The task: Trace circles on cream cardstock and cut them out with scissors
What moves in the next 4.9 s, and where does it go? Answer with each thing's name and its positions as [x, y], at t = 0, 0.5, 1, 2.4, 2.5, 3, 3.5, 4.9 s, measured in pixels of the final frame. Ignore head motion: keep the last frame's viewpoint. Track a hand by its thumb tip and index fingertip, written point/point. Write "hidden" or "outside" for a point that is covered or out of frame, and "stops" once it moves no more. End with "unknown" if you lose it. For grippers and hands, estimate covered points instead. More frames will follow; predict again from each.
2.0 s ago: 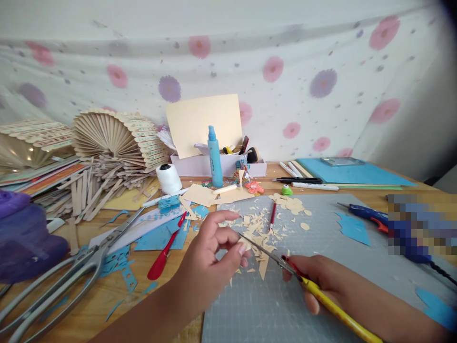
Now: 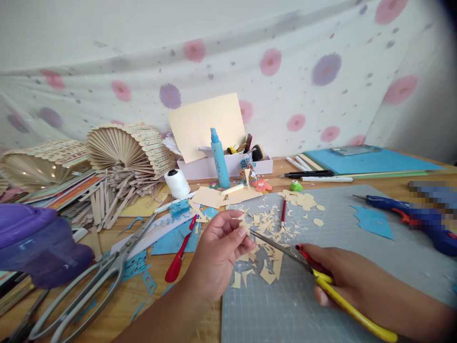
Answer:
scissors with yellow and red handles: [314, 273] [315, 270] [314, 273] [318, 271] [322, 273] [321, 275] [321, 276] [368, 202]
small cream cardstock circle: [244, 228] [250, 232] [259, 242] [252, 235] [252, 234] [258, 240] [258, 241] hidden
left hand: [249, 228]/[240, 221] [252, 230]/[242, 230] [261, 240]/[251, 246] [253, 234]/[245, 238] [253, 234]/[246, 238] [258, 242]/[252, 243] [258, 243]/[254, 244] [300, 184]/[292, 185]
right hand: [305, 288]/[305, 279] [309, 287]/[311, 292] [314, 291]/[305, 292] [313, 290]/[321, 290] [321, 299]/[322, 299] [308, 293]/[314, 294] [306, 289]/[314, 297] [343, 202]/[343, 208]

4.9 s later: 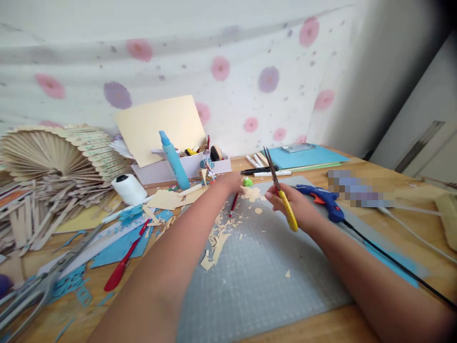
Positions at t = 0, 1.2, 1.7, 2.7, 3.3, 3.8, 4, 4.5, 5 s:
scissors with yellow and red handles: [280, 192] hidden [264, 211] [249, 226] [245, 230] stops
left hand: [246, 182]/[241, 183] [204, 235]/[205, 230] [204, 241]/[209, 240] [195, 225]/[191, 230] [196, 226]/[189, 229] [195, 226]/[193, 225] [194, 225]/[189, 227] [195, 227]/[181, 235] [190, 221]/[183, 223]

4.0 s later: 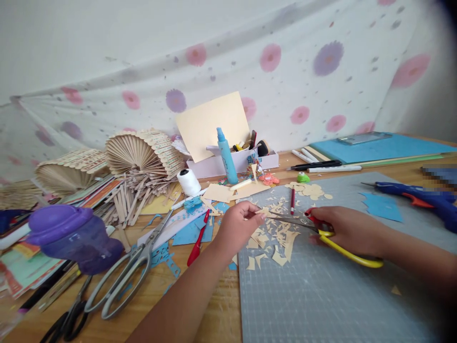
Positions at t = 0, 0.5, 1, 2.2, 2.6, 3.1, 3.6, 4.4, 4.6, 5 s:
left hand: [266, 215]/[258, 216] [266, 216]/[252, 223] [266, 210]/[256, 211] [277, 219]/[266, 219] [277, 217]/[267, 218] [271, 213]/[262, 212] [273, 217]/[263, 218] [267, 212]/[263, 219] [266, 209]/[261, 217] [272, 214]/[264, 219]
right hand: [309, 236]/[319, 232] [310, 234]/[322, 231] [307, 237]/[322, 235] [305, 246]/[318, 243] [305, 243]/[319, 242] [312, 242]/[319, 246] [309, 245]/[313, 247] [314, 243]/[313, 243] [311, 241]/[316, 245] [310, 247]/[319, 251]

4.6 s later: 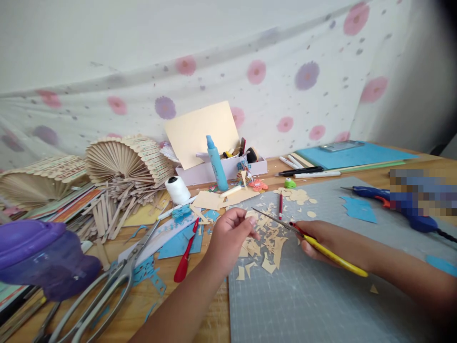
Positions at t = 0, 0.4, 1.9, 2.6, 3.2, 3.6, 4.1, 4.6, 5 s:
scissors with yellow and red handles: [304, 236] [304, 242] [306, 243] [307, 249] [309, 235] [308, 229] [305, 235] [300, 238] [299, 239]
small cream cardstock circle: [251, 215] [255, 220] [257, 230] [259, 241] [257, 238] [244, 211] [248, 208] [262, 219] [249, 209]
left hand: [254, 217]/[250, 225] [260, 221]/[253, 227] [262, 232]/[251, 225] [264, 246]/[260, 232] [260, 245]/[258, 223] [250, 215]/[245, 216] [250, 211]/[243, 213] [263, 220]/[259, 225] [252, 212]/[248, 218]
right hand: [298, 246]/[303, 250] [297, 253]/[306, 256] [306, 257]/[313, 256] [312, 264]/[317, 266] [308, 248]/[316, 250] [304, 239]/[310, 243] [305, 247]/[307, 250] [293, 251]/[302, 253] [294, 253]/[301, 254]

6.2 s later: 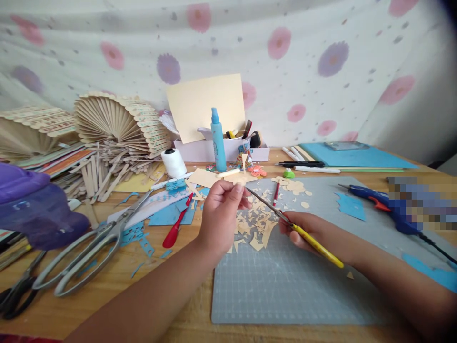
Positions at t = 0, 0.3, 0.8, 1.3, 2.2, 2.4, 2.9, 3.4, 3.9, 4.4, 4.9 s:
scissors with yellow and red handles: [293, 226] [292, 227] [292, 226] [292, 224] [287, 225] [289, 227] [288, 229] [290, 230] [297, 235] stops
small cream cardstock circle: [240, 183] [243, 185] [246, 188] [251, 193] [248, 192] [247, 192] [246, 194] [248, 195] [247, 203] [251, 204] [253, 205]
left hand: [243, 186]/[239, 195] [247, 189]/[241, 196] [248, 191]/[244, 200] [255, 196]/[254, 205] [255, 196]/[253, 206] [252, 196]/[251, 207] [251, 197]/[255, 209] [250, 199]/[257, 208] [244, 203]/[250, 222] [249, 204]/[253, 225] [253, 206]/[260, 225]
right hand: [281, 238]/[290, 240] [280, 238]/[287, 239] [283, 238]/[286, 238] [282, 234]/[287, 236] [279, 238]/[280, 239] [279, 237]/[285, 240] [277, 240]/[283, 242] [280, 243]/[283, 244] [300, 251]/[288, 247] [302, 255]/[292, 250] [287, 253]/[287, 250]

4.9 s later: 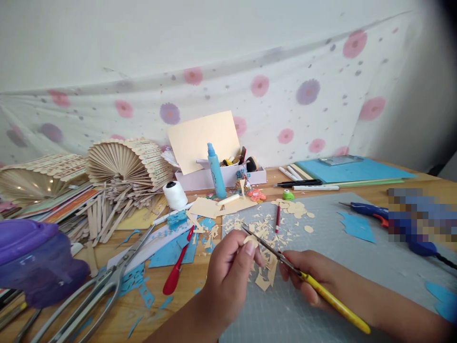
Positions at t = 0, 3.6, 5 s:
scissors with yellow and red handles: [301, 274] [343, 199] hidden
left hand: [250, 244]/[260, 264] [286, 211]/[279, 214] [236, 260]/[237, 259]
right hand: [293, 295]/[294, 290] [323, 201]/[326, 211] unknown

